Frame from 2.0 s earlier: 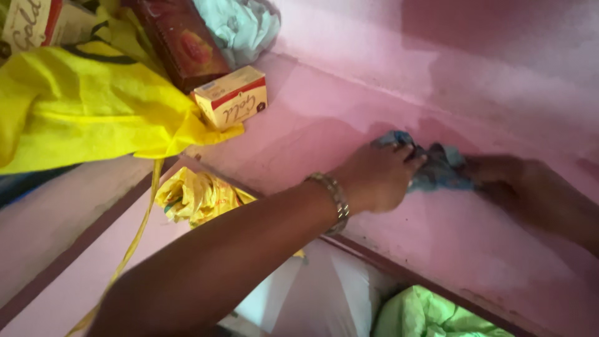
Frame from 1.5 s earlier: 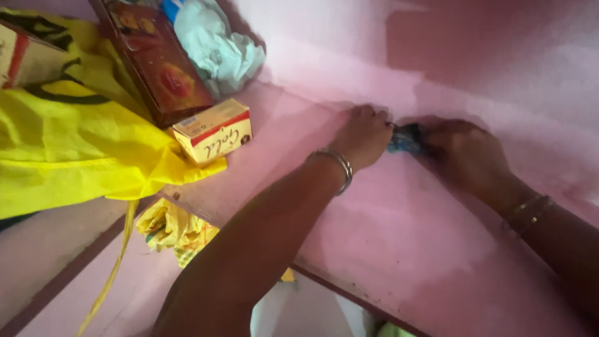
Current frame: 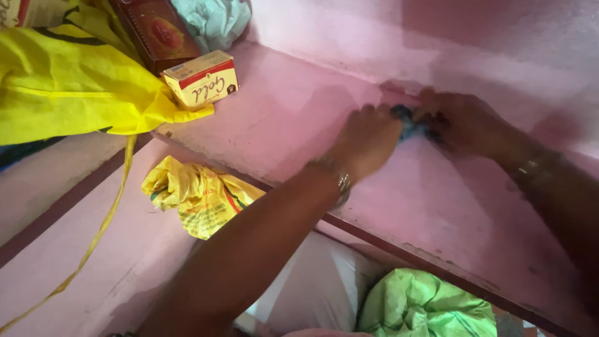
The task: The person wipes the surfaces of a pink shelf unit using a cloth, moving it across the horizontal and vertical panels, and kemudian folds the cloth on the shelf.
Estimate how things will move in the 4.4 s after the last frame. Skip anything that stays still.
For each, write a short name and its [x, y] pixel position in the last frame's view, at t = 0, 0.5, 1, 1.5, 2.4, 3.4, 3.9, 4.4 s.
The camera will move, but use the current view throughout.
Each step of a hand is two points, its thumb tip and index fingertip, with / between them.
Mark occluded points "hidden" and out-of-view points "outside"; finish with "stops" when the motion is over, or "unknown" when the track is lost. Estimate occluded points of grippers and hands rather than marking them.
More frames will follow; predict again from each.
blue-grey patterned cloth: [409, 124] [399, 162] [378, 102] [364, 105] [380, 198] [414, 144] [427, 122] [378, 134]
left hand: [385, 134]/[389, 129] [357, 181]/[361, 183] [352, 90]/[353, 92] [326, 93]/[327, 96] [379, 239]/[375, 239] [363, 148]/[347, 118] [345, 149]/[332, 101] [340, 138]/[332, 99]
right hand: [425, 127]/[418, 118] [430, 173]/[422, 162] [398, 116]/[397, 102] [397, 120]/[379, 109] [428, 214]/[414, 207] [399, 165]/[379, 152] [415, 139]/[415, 126] [381, 151]/[366, 134]

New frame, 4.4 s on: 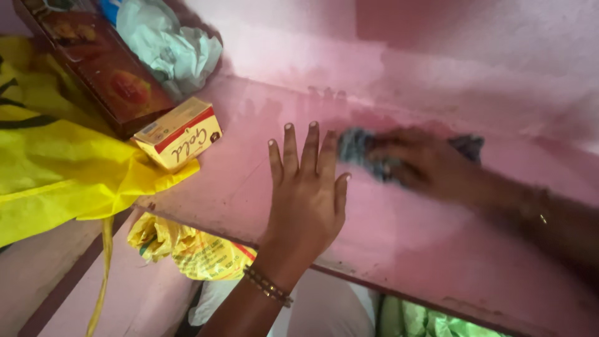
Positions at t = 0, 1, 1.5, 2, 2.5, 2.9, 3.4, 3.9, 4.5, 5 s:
blue-grey patterned cloth: [384, 153] [373, 213] [423, 131] outside outside outside [477, 247] outside outside [579, 162]
left hand: [345, 174]/[329, 131] [365, 185]/[331, 138] [368, 201]/[330, 155] [367, 206]/[334, 156] [364, 206]/[333, 159] [375, 211]/[347, 163] [376, 213]/[350, 163] [382, 223]/[346, 175] [427, 174]/[391, 119] [426, 168]/[391, 119]
right hand: [390, 170]/[370, 155] [371, 244]/[353, 236] [420, 148]/[406, 128] outside outside outside [488, 294]/[473, 257] outside outside outside/[581, 181]

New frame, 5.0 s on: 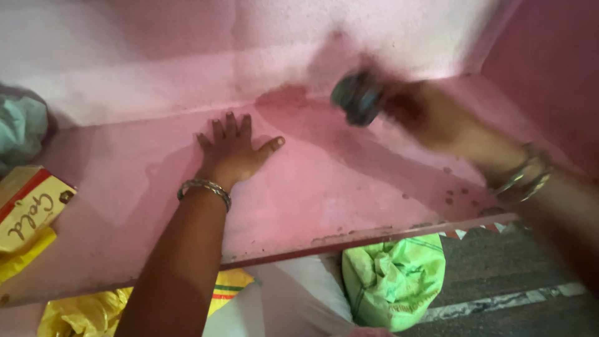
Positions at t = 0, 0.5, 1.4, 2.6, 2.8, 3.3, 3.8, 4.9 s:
blue-grey patterned cloth: [358, 95] [406, 20] [171, 53] outside [436, 6] [456, 39] [474, 69] [469, 136]
left hand: [281, 142]/[244, 114] [285, 144]/[247, 116] [282, 142]/[242, 113] [280, 145]/[244, 116] [279, 144]/[243, 115] [280, 142]/[244, 112] [278, 143]/[243, 115] [251, 152]/[233, 135]
right hand: [381, 110]/[368, 108] [367, 8]/outside [207, 82]/[168, 67] [454, 8]/outside outside outside [462, 92]/[471, 81] [476, 167]/[473, 152]

